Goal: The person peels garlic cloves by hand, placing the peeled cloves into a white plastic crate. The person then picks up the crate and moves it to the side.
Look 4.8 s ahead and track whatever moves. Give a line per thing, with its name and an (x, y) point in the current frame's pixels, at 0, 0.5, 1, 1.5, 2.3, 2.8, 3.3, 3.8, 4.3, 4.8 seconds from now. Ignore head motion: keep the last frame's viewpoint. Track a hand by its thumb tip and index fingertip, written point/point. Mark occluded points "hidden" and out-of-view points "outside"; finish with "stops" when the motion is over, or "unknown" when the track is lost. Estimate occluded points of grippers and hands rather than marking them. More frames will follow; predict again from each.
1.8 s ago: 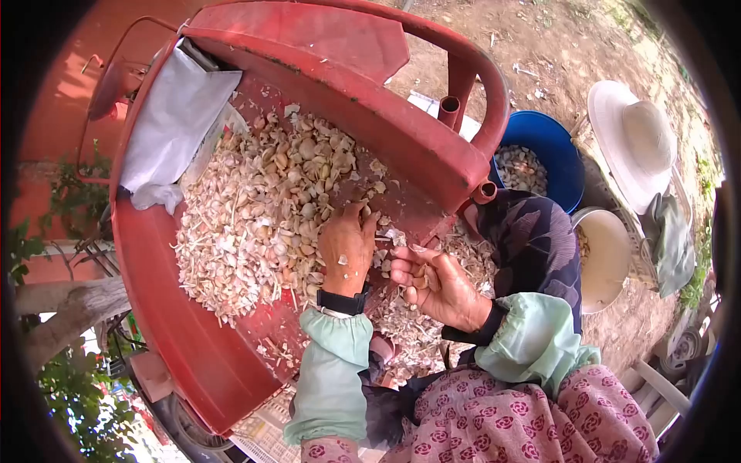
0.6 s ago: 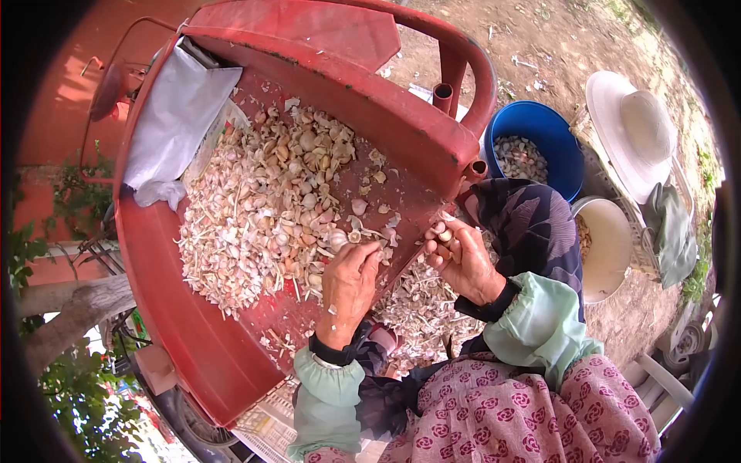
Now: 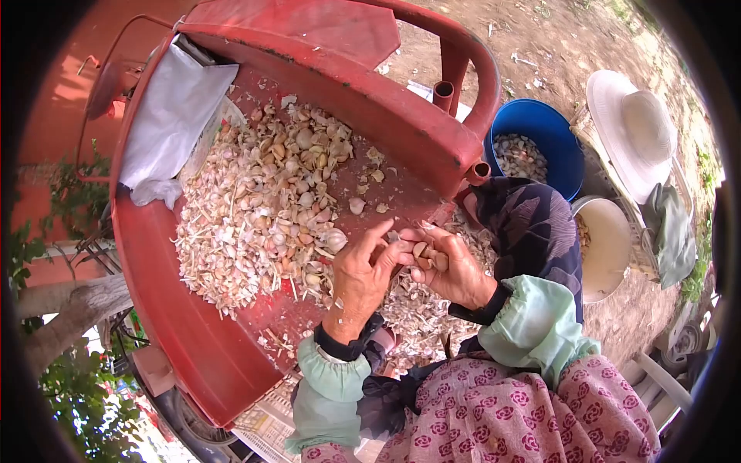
handful of peeled garlic cloves: (428, 255) (428, 260) (382, 343) (344, 420) hidden hidden outside hidden hidden hidden
garlic clove with white skin: (391, 237) (361, 218) (331, 338) (305, 420) hidden hidden outside hidden hidden hidden
left hand: (398, 244)/(389, 228) (356, 217)/(350, 205) (328, 355)/(319, 323) (313, 431)/(285, 418) outside outside outside (290, 454)/(287, 451) (430, 420)/(432, 418) (440, 409)/(441, 404)
right hand: (432, 226)/(403, 236) (437, 221)/(397, 230) (369, 361)/(345, 320) (332, 429)/(305, 399) outside outside outside (291, 447)/(273, 451) (301, 432)/(286, 436) (302, 427)/(285, 435)

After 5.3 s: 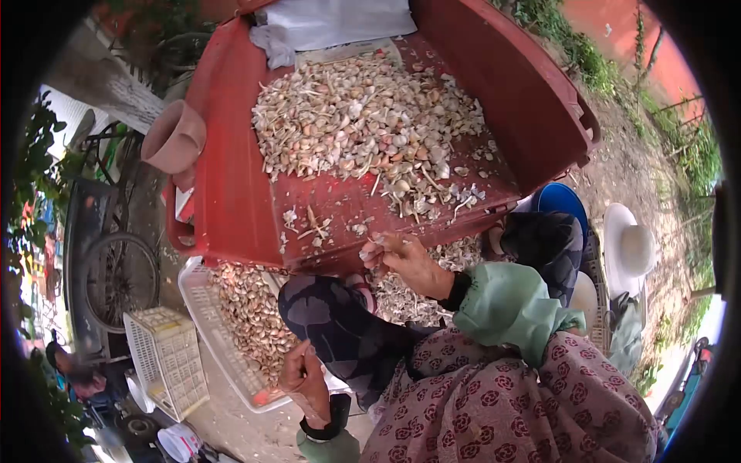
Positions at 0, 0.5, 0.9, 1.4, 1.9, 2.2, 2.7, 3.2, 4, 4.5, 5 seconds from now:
partial garlic bulb: (440, 170) (443, 171) (450, 182) (455, 219) (436, 248) (418, 272) (373, 331) (279, 326) hidden hidden hidden
left hand: (311, 351)/(307, 342) (456, 174)/(458, 163) (474, 176)/(470, 169) (474, 225)/(471, 198) (521, 294)/(515, 263) (496, 313)/(478, 287) (352, 333)/(312, 308) (251, 357)/(238, 346) (253, 384)/(236, 384) (297, 439)/(292, 438) (290, 445)/(287, 445)
right hand: (380, 257)/(366, 249) (499, 210)/(487, 202) (495, 215)/(489, 190) (492, 205)/(477, 195) (576, 350)/(583, 338) (546, 395)/(568, 383) (372, 341)/(338, 306) (275, 351)/(253, 346) (249, 379)/(231, 377) (278, 417)/(253, 416) (272, 412)/(253, 416)

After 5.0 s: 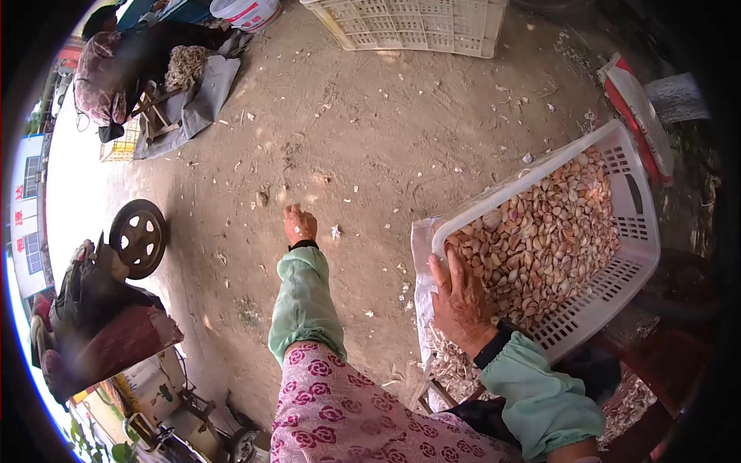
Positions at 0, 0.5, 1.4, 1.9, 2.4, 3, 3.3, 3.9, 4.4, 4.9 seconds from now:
white plastic crate of garlic cloves: (544, 243) (534, 243) (527, 244) (527, 241) (519, 237) (512, 237) (513, 236) (527, 244) (552, 246) (553, 247)
left hand: (303, 214)/(300, 205) (296, 203)/(290, 191) (301, 194)/(289, 183) (287, 199)/(284, 194) (284, 219)/(276, 215) (282, 215)/(267, 199) (284, 216)/(276, 204) (283, 218)/(273, 206) (313, 212)/(311, 210) (327, 221)/(322, 220)
right hand: (441, 288)/(437, 256) (443, 283)/(431, 253) (442, 280)/(431, 251) (443, 280)/(429, 253) (439, 281)/(425, 258) (441, 289)/(426, 266) (441, 288)/(425, 263) (442, 286)/(432, 265) (442, 285)/(439, 268) (441, 283)/(439, 265)

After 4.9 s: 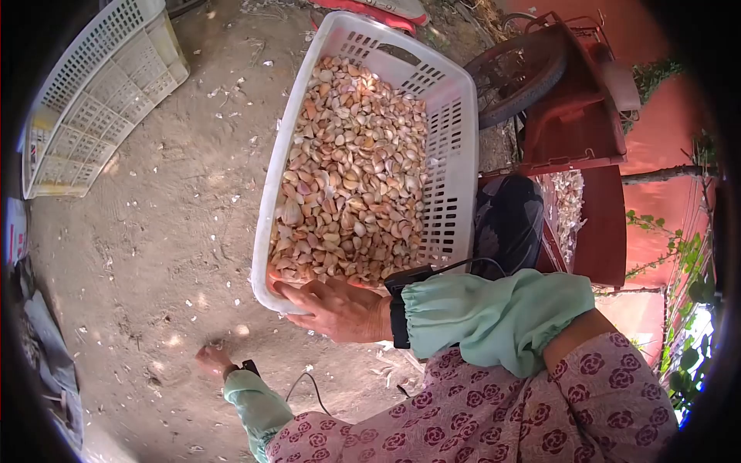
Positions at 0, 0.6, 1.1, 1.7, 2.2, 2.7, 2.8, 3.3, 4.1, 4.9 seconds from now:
white plastic crate of garlic cloves: (365, 171) (374, 160) (370, 159) (381, 152) (380, 152) (453, 175) (485, 158) (485, 158) (485, 158) hidden
left hand: (202, 347)/(200, 350) (334, 227)/(334, 224) (348, 234)/(345, 232) (319, 202)/(330, 187) (310, 204)/(320, 191) (460, 180)/(471, 171) (579, 212)/(588, 208) (595, 232)/(596, 231) (590, 241)/(589, 236) (576, 210)/(574, 203)
right hand: (309, 318)/(289, 307) (314, 326)/(294, 312) (308, 327)/(295, 311) (298, 331)/(273, 297) (425, 362)/(394, 350) (579, 245)/(564, 228) (587, 236)/(568, 229) (630, 302)/(630, 295) (601, 253)/(593, 238) (586, 251)/(577, 242)

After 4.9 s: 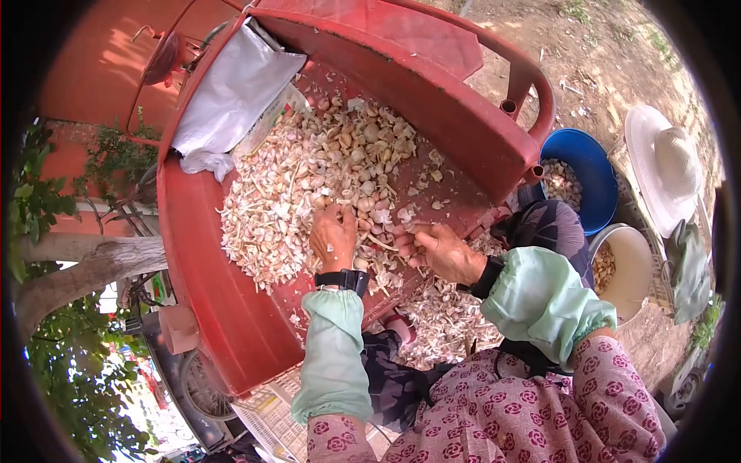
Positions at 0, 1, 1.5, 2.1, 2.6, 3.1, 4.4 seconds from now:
handful of tan garlic cloves: hidden (418, 250) (413, 256) (413, 262) (403, 277) hidden hidden
left hand: (349, 213)/(339, 211) (394, 246)/(390, 233) (355, 232)/(350, 220) (367, 232)/(358, 224) (386, 269)/(376, 262) (369, 262)/(364, 253) unknown
right hand: (410, 231)/(396, 234) (417, 228)/(399, 234) (410, 250)/(396, 243) (406, 258)/(395, 245) (397, 294)/(373, 263) (462, 437)/(420, 432) unknown

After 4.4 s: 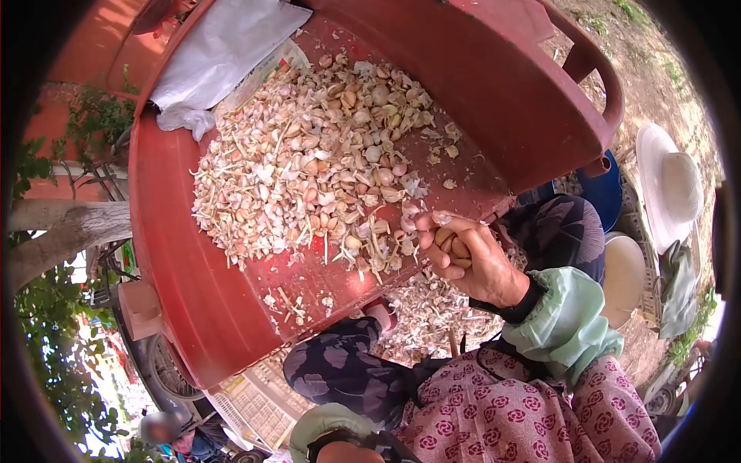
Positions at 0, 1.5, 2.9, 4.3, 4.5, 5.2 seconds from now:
garlic clove with white skin: hidden hidden hidden (359, 229) (381, 270) hidden

